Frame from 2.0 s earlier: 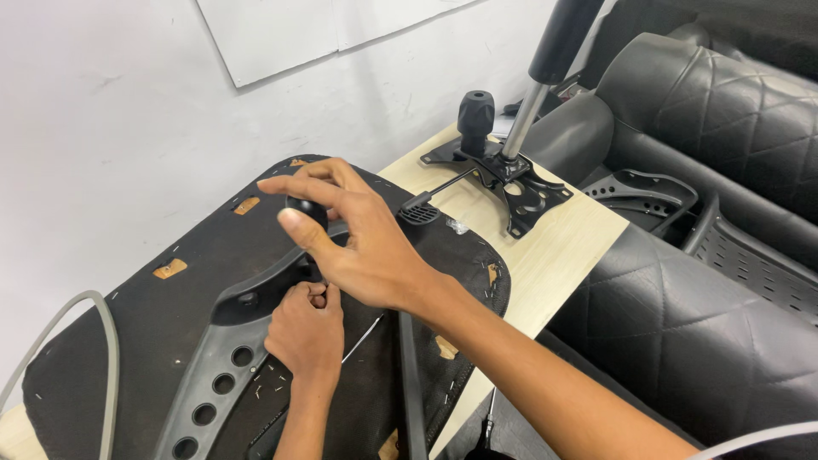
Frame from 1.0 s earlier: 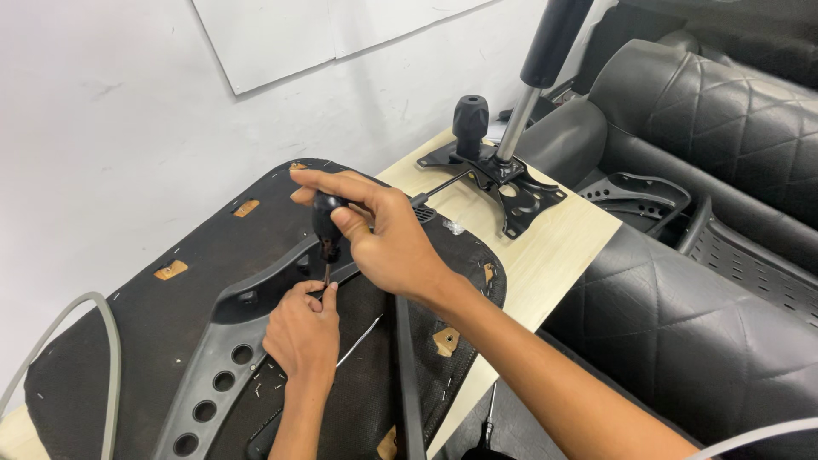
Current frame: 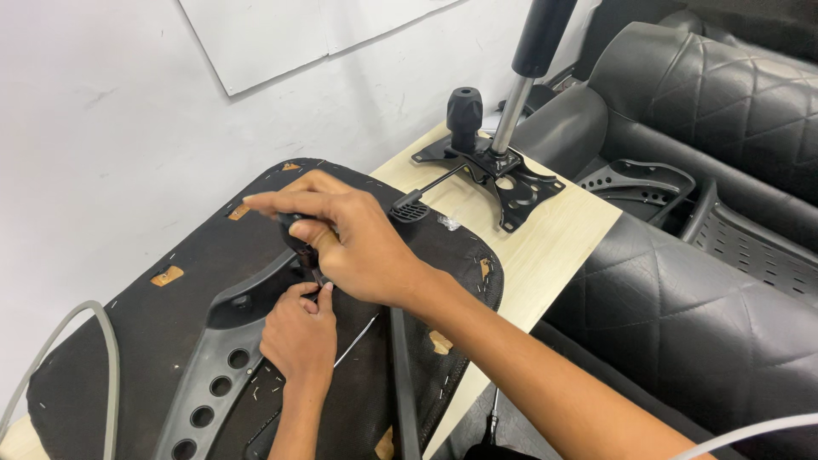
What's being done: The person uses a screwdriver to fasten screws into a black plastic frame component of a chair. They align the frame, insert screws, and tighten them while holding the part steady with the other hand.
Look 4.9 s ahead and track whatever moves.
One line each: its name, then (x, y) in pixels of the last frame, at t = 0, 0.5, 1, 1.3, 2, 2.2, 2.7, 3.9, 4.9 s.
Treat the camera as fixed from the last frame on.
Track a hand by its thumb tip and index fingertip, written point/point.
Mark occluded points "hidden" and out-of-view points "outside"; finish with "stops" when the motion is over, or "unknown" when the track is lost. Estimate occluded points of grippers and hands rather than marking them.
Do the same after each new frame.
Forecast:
black-handled screwdriver: (300, 248) (300, 250) (301, 247) (296, 244) (299, 231) (305, 239) (313, 241) (284, 246) (298, 228)
right hand: (291, 227)/(243, 197) (283, 236)/(247, 200) (266, 225)/(250, 200) (278, 204)/(243, 193) (251, 239)/(235, 213) (270, 245)/(239, 235) (300, 224)/(272, 194) (266, 248)/(261, 210) (277, 227)/(277, 178)

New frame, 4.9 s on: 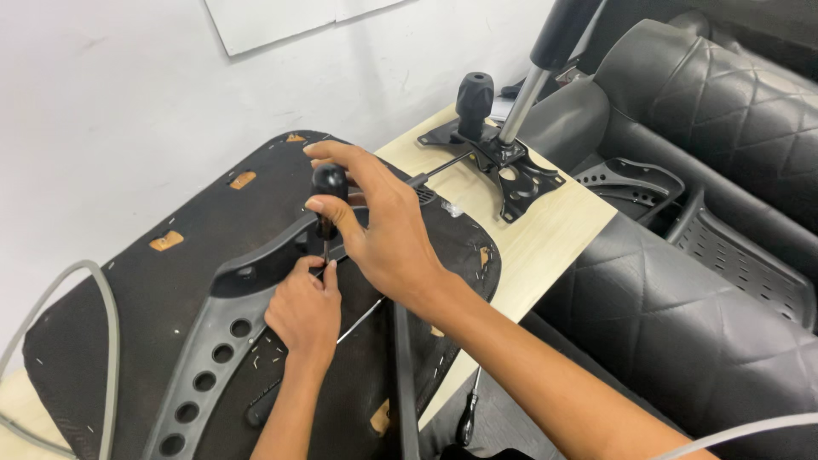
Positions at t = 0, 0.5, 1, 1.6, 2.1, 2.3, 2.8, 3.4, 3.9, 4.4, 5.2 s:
black-handled screwdriver: (329, 204) (320, 211) (348, 204) (362, 214) (334, 245) (336, 221) (295, 229) (266, 239) (302, 237) (297, 245) (320, 230)
left hand: (333, 267)/(321, 268) (336, 270)/(325, 267) (336, 279)/(326, 273) (334, 291)/(330, 289) (334, 289)/(329, 288) (333, 278)/(328, 281) (329, 272)/(322, 275) (318, 277)/(313, 291) (321, 275)/(317, 279) stops
right hand: (309, 202)/(312, 153) (300, 225)/(299, 181) (331, 182)/(341, 140) (365, 192)/(369, 161) (348, 235)/(326, 223) (315, 230)/(315, 188) (285, 224)/(266, 189) (257, 252)/(240, 226) (304, 217)/(294, 200) (316, 186)/(306, 220) (319, 165)/(327, 203)

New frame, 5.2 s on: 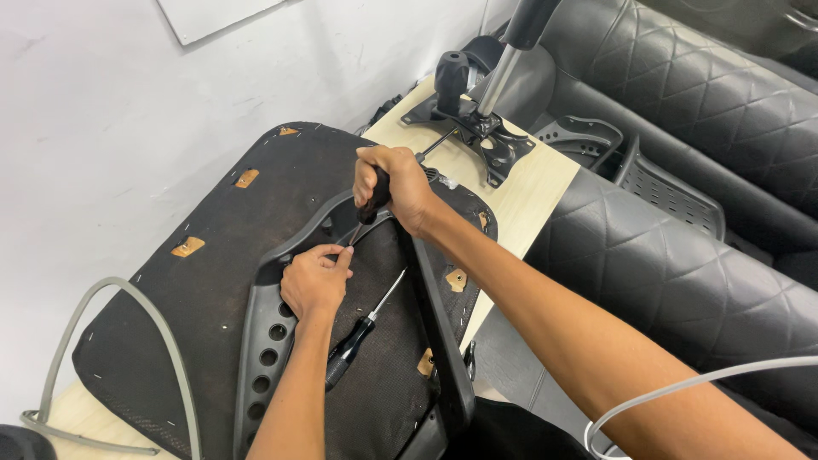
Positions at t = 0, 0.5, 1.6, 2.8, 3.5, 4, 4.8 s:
black-handled screwdriver: (371, 208) (361, 214) (371, 219) (365, 173) (360, 197) (376, 211) (370, 199)
black plastic armrest frame with holes: (270, 294) (269, 296) (273, 295) (297, 282) (298, 289) stops
left hand: (349, 252)/(343, 257) (350, 252)/(344, 257) (355, 261)/(344, 264) (320, 311)/(295, 296) (317, 312)/(248, 297) (314, 320)/(248, 298) (364, 260)/(342, 247)
right hand: (364, 149)/(375, 183) (345, 163)/(354, 196) (360, 169)/(368, 201) (339, 167)/(373, 163) (338, 208)/(360, 195) (354, 218)/(374, 206) (353, 204)/(369, 158)

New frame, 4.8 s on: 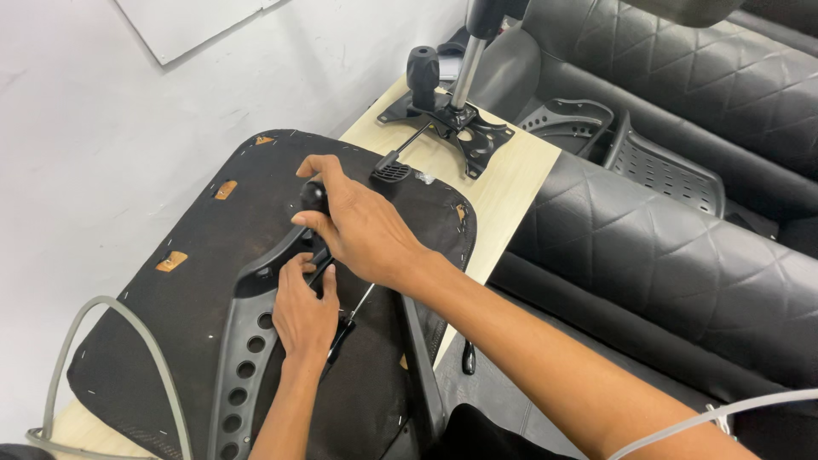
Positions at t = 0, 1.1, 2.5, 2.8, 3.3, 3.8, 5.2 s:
black-handled screwdriver: (314, 211) (322, 215) (315, 228) (319, 220) (333, 218) (331, 223) (326, 212)
right hand: (296, 218)/(309, 170) (285, 216)/(276, 178) (311, 216)/(290, 194) (294, 205)/(294, 180) (319, 201)/(303, 179) (321, 207)/(296, 175) (331, 194)/(313, 166)

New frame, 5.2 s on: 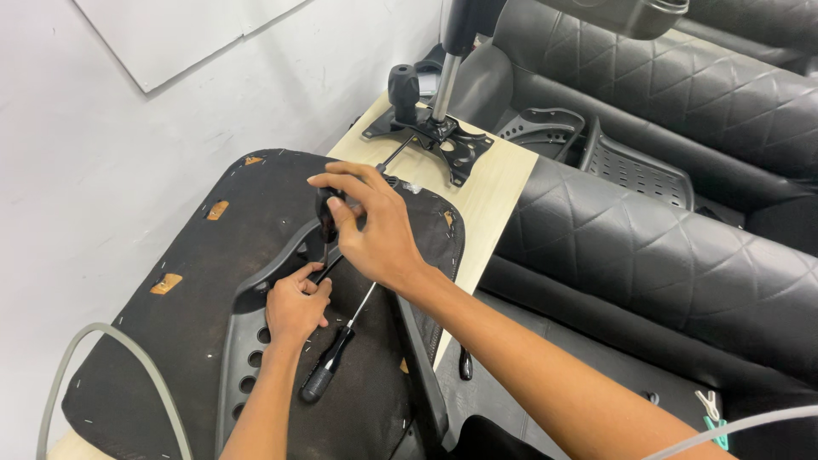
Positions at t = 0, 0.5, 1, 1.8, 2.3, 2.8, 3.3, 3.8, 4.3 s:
black-handled screwdriver: (329, 222) (318, 229) (325, 226) (337, 228) (341, 236) (353, 230) (385, 228) (399, 255) (417, 267)
left hand: (329, 283)/(323, 267) (329, 283)/(322, 266) (329, 282)/(324, 268) (329, 323)/(322, 311) (304, 350)/(320, 330) (306, 372)/(305, 356) (311, 351)/(310, 344) (328, 324)/(321, 273) (329, 327)/(328, 264)
right hand: (333, 205)/(314, 179) (326, 218)/(295, 191) (333, 203)/(300, 179) (328, 220)/(319, 200) (334, 227)/(324, 207) (354, 220)/(348, 201) (388, 201)/(386, 185) (404, 187)/(390, 186) (426, 194)/(414, 196)

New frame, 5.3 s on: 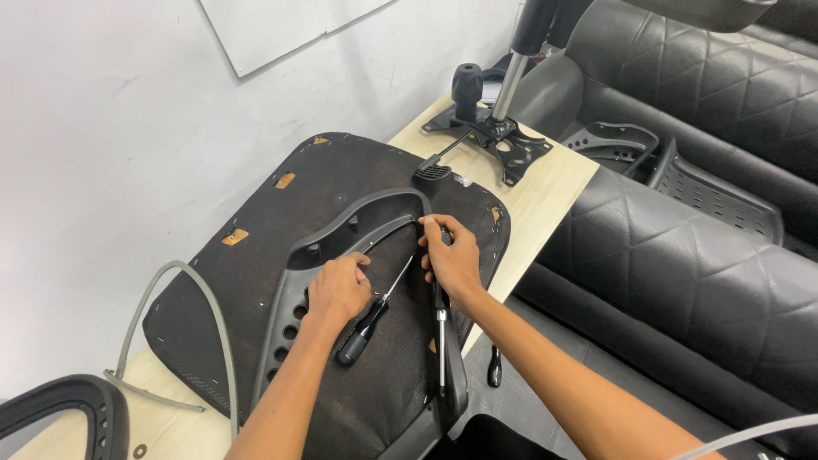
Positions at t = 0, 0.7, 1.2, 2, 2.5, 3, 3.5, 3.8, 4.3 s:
black-handled screwdriver: (440, 296) (435, 312) (441, 310) (434, 318) (432, 321) (446, 316) (479, 305) (479, 307) (452, 237)
black plastic armrest frame with holes: (302, 277) (303, 282) (303, 282) (303, 282) (303, 282) (303, 282) (308, 277) (310, 279) (320, 284)
left hand: (359, 279)/(365, 261) (395, 248)/(395, 230) (390, 248)/(391, 232) (380, 250)/(378, 246) (370, 256)/(366, 253) (384, 257)/(382, 251) (460, 307)/(426, 277) (446, 316)/(414, 274) (452, 352)/(428, 299)
right hand: (428, 222)/(419, 224) (402, 239)/(393, 248) (393, 245)/(382, 249) (386, 248)/(374, 260) (375, 257)/(374, 275) (387, 254)/(399, 270) (427, 246)/(432, 261) (423, 248)/(422, 258) (427, 235)/(433, 240)

